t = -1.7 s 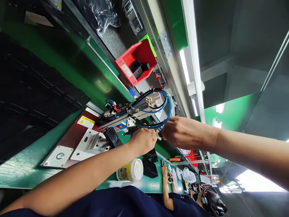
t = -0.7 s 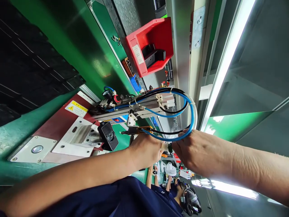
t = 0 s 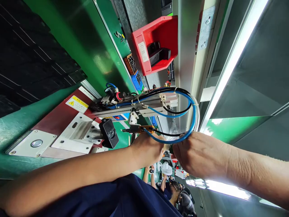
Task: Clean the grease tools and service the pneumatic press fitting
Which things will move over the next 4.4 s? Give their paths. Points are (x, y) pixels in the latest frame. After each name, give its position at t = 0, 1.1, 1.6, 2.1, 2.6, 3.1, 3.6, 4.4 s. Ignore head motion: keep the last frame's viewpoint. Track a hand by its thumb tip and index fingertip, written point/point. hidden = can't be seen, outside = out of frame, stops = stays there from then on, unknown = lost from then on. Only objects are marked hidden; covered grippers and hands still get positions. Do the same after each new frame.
left hand: (161, 143)/(161, 147) (158, 143)/(158, 147) (159, 143)/(162, 142) (160, 140)/(157, 140) (160, 138)/(157, 143) (168, 142)/(156, 148) (163, 153)/(155, 152) (159, 153)/(154, 148)
right hand: (181, 151)/(183, 159) (170, 152)/(183, 155) (168, 149)/(179, 151) (167, 147)/(175, 146) (171, 151)/(174, 140) (205, 173)/(193, 157) (251, 192)/(249, 184) (180, 145)/(176, 145)

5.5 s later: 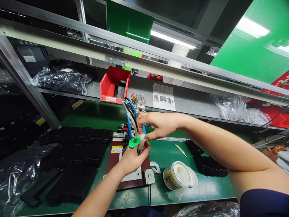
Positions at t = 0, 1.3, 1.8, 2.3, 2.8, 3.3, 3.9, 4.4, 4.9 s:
small white syringe piston: hidden hidden hidden hidden (146, 131) (174, 148) (167, 166) hidden hidden
left hand: (149, 147)/(148, 146) (147, 146)/(149, 141) (147, 146)/(149, 141) (147, 147)/(148, 141) (147, 147)/(148, 144) (139, 157)/(136, 145) (145, 189)/(147, 184) (130, 206)/(130, 202) (116, 216)/(115, 211)
right hand: (147, 138)/(143, 135) (148, 138)/(145, 138) (146, 138)/(146, 139) (146, 137)/(146, 140) (151, 131)/(152, 133) (176, 147)/(172, 146) (169, 170)/(169, 171) (158, 168)/(157, 168) (151, 164)/(152, 159)

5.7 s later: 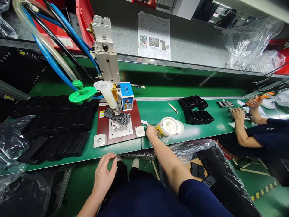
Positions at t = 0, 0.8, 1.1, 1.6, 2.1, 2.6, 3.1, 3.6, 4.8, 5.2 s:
wooden-handled metal scraper: (173, 108) (173, 108) (173, 108) (173, 108) (173, 108) (173, 108) (173, 108) (173, 108) (178, 107) (194, 106)
translucent plastic grease bag: (168, 134) (168, 134) (168, 134) (174, 136) (172, 136) (173, 134) (175, 134) (172, 133) stops
left hand: (116, 160)/(115, 158) (134, 158)/(133, 155) (148, 155)/(148, 153) (176, 144)/(172, 143) (176, 143)/(171, 143) (179, 144)/(176, 143) (180, 144)/(178, 143) (171, 151)/(165, 141) (107, 150)/(104, 149) (112, 117)/(107, 105)
right hand: (145, 129)/(148, 127) (150, 134)/(152, 127) (170, 143)/(171, 140) (168, 145)/(166, 147) (174, 144)/(171, 148) (177, 147)/(173, 145) (177, 153)/(174, 146) (188, 150)/(186, 144) (176, 107)/(179, 108) (194, 106)/(194, 108)

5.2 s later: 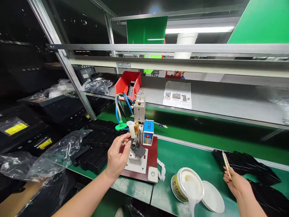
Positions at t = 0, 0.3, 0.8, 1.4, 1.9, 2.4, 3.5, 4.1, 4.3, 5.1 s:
wooden-handled metal scraper: (227, 166) (214, 158) (162, 124) (133, 107) (124, 106) (108, 105) (121, 112) (126, 112) (126, 112) (126, 109)
left hand: (129, 143)/(129, 134) (134, 133)/(132, 127) (132, 132)/(131, 139) (130, 133)/(131, 137) (129, 133)/(128, 139) (130, 133)/(128, 139) (129, 132)/(130, 137) (129, 132)/(128, 138) (130, 132)/(129, 137) (130, 132)/(130, 136)
right hand: (226, 166)/(227, 168) (221, 169)/(218, 168) (177, 131)/(189, 140) (158, 113)/(183, 129) (139, 105)/(151, 107) (114, 102)/(128, 107) (129, 110)/(142, 108) (134, 109)/(154, 112) (138, 111)/(157, 116) (135, 108)/(145, 105)

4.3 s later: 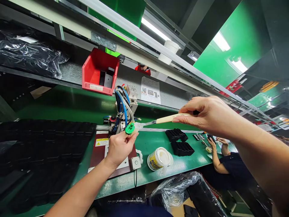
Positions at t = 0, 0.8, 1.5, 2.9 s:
wooden-handled metal scraper: (165, 119) (153, 114) (146, 112) (149, 116)
right hand: (173, 118)/(180, 119) (157, 112)/(165, 108) (147, 105)/(153, 103) (150, 113)/(158, 107)

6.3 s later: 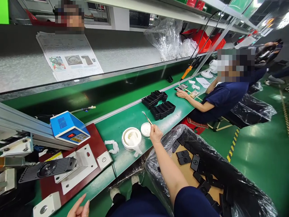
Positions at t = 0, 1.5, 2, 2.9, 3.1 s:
wooden-handled metal scraper: (149, 120) (145, 128) (147, 133) stops
right hand: (152, 126)/(152, 127) (150, 131)/(151, 129) (112, 156)/(110, 152) unknown

